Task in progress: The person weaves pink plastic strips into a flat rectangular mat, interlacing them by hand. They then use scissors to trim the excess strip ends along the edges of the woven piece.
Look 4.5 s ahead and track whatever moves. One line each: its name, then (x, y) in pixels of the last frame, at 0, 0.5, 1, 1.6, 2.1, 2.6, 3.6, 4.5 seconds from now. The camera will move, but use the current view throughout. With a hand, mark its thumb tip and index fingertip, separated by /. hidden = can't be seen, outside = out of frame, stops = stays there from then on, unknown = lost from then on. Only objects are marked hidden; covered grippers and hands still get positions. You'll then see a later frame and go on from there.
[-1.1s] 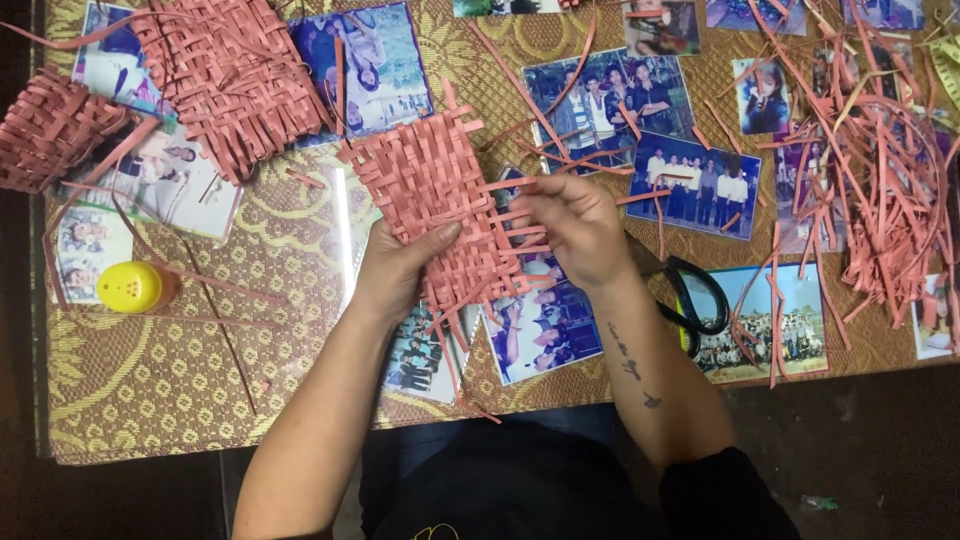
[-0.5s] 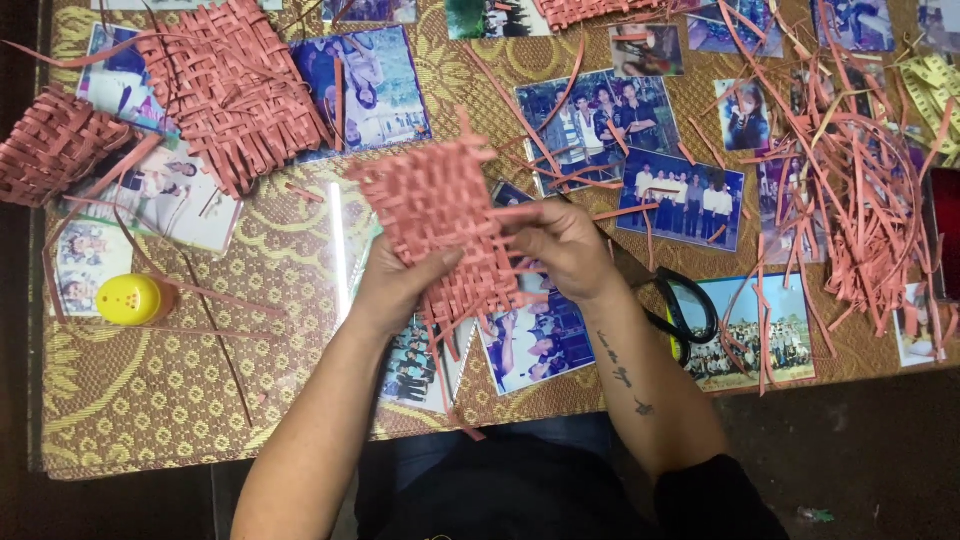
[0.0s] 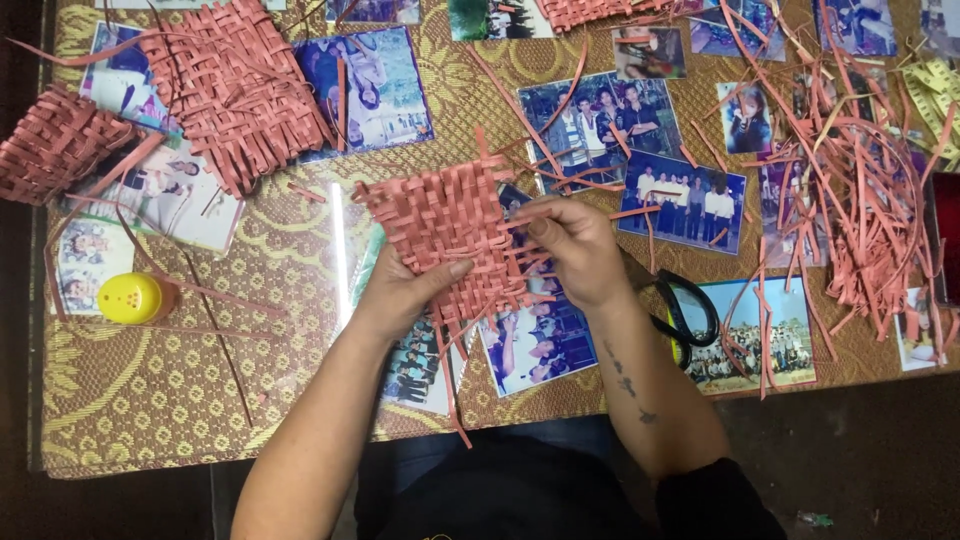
pink woven mat: (447, 240) (475, 277) (491, 179) (427, 201) (421, 202) (440, 213) (445, 230) (452, 230)
black-handled scissors: (645, 280) (645, 280) (645, 280) (632, 285) (674, 299) (602, 332) (578, 326) (578, 361)
left hand: (468, 265)/(464, 229) (462, 309)/(493, 285) (419, 234)/(407, 185) (453, 232)/(442, 207) (446, 229)/(439, 206) (459, 254)/(454, 224) (468, 268)/(467, 230) (472, 271)/(471, 232)
right hand: (530, 225)/(518, 213) (569, 253)/(530, 249) (573, 206)/(560, 200) (648, 323)/(666, 295) (662, 355)/(694, 316) (598, 377)/(635, 342) (570, 383)/(618, 354) (560, 413)/(584, 394)

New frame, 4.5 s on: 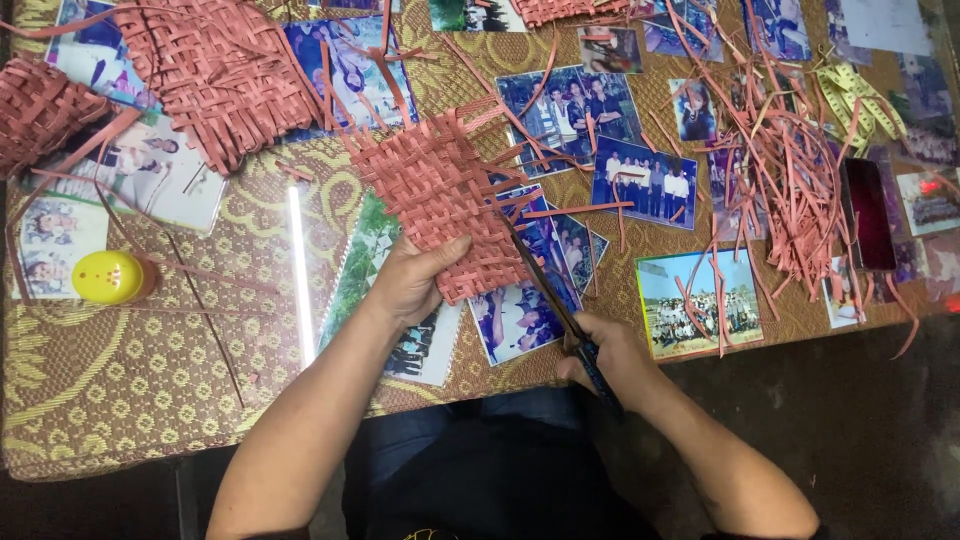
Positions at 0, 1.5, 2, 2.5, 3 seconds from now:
pink woven mat: (438, 204) (424, 199) (425, 201) (428, 201) (419, 177)
black-handled scissors: (564, 318) (563, 299) (563, 297) (560, 305) (627, 243)
left hand: (459, 243)/(457, 206) (441, 226)/(441, 198) (439, 227)/(437, 197) (442, 224)/(442, 194) (439, 205)/(420, 170)
right hand: (548, 371)/(567, 355) (546, 354)/(591, 325) (558, 345)/(591, 333) (563, 335)/(579, 349) (606, 279)/(640, 291)

